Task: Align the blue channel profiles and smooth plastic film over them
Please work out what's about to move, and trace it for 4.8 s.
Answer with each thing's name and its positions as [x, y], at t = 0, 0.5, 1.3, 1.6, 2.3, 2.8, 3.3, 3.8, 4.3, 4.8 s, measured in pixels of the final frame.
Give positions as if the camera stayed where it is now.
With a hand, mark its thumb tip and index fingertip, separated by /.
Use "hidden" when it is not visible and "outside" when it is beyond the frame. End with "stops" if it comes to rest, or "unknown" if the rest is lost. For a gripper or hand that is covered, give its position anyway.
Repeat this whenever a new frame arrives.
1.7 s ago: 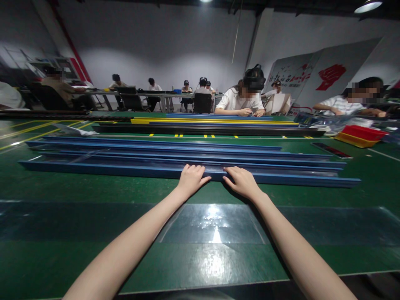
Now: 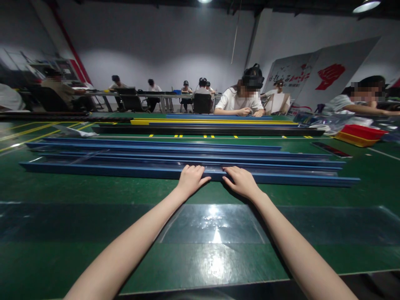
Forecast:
long blue channel profile: [191, 171] [191, 171] [192, 171] [193, 170] [208, 171] [208, 171] [212, 171] [220, 171] [220, 172] [227, 172]
right hand: [224, 178]/[223, 172] [224, 178]/[223, 172] [221, 174]/[221, 175] [222, 174]/[223, 176] [237, 175]/[236, 176] [221, 175]/[225, 175] [225, 173]/[229, 175] [234, 174]/[238, 175] [224, 173]/[230, 174] [231, 174]/[236, 174]

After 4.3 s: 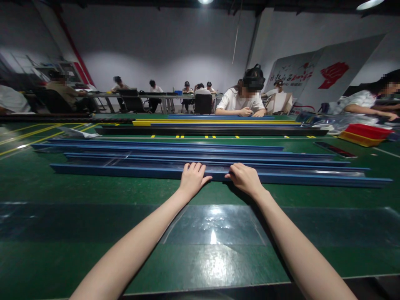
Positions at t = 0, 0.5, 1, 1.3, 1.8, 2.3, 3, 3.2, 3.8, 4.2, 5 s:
long blue channel profile: [222, 172] [229, 172] stops

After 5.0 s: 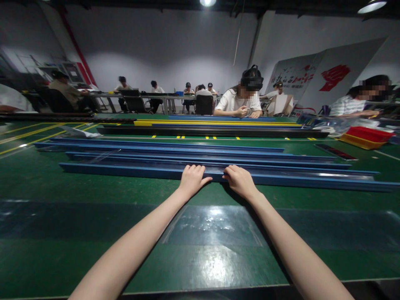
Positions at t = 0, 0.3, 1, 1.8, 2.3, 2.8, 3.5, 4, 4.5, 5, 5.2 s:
long blue channel profile: [231, 173] [232, 173] [243, 174] [242, 174] [252, 174] [255, 175] stops
right hand: [224, 175]/[225, 176] [226, 175]/[226, 176] [236, 175]/[237, 176] [225, 174]/[227, 175] [233, 175]/[234, 175] [232, 176]/[237, 175] [228, 174]/[232, 175] [228, 175]/[233, 176] [228, 175]/[233, 176] [231, 175]/[236, 176] [231, 175]/[232, 176]

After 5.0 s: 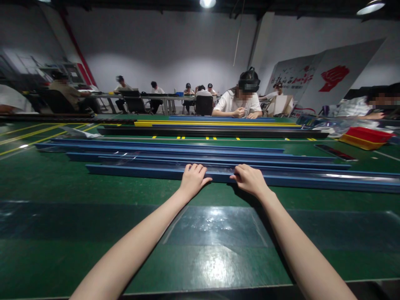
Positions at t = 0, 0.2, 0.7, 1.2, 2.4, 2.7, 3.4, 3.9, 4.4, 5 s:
right hand: [232, 175]/[236, 176] [231, 176]/[232, 177] [222, 179]/[222, 174] [223, 179]/[223, 174] stops

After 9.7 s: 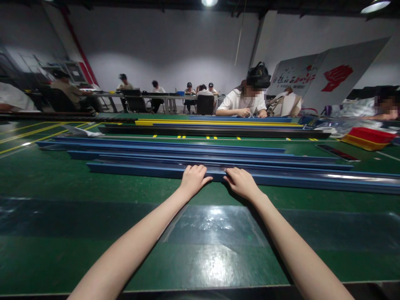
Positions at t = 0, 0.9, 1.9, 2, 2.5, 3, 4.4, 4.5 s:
long blue channel profile: [259, 176] [259, 175] [273, 177] [272, 176] [272, 176] [272, 176] [281, 176] [281, 176]
right hand: [225, 178]/[225, 177] [224, 174]/[226, 176] [237, 176]/[239, 177] [235, 176]/[238, 176] [223, 176]/[227, 175] stops

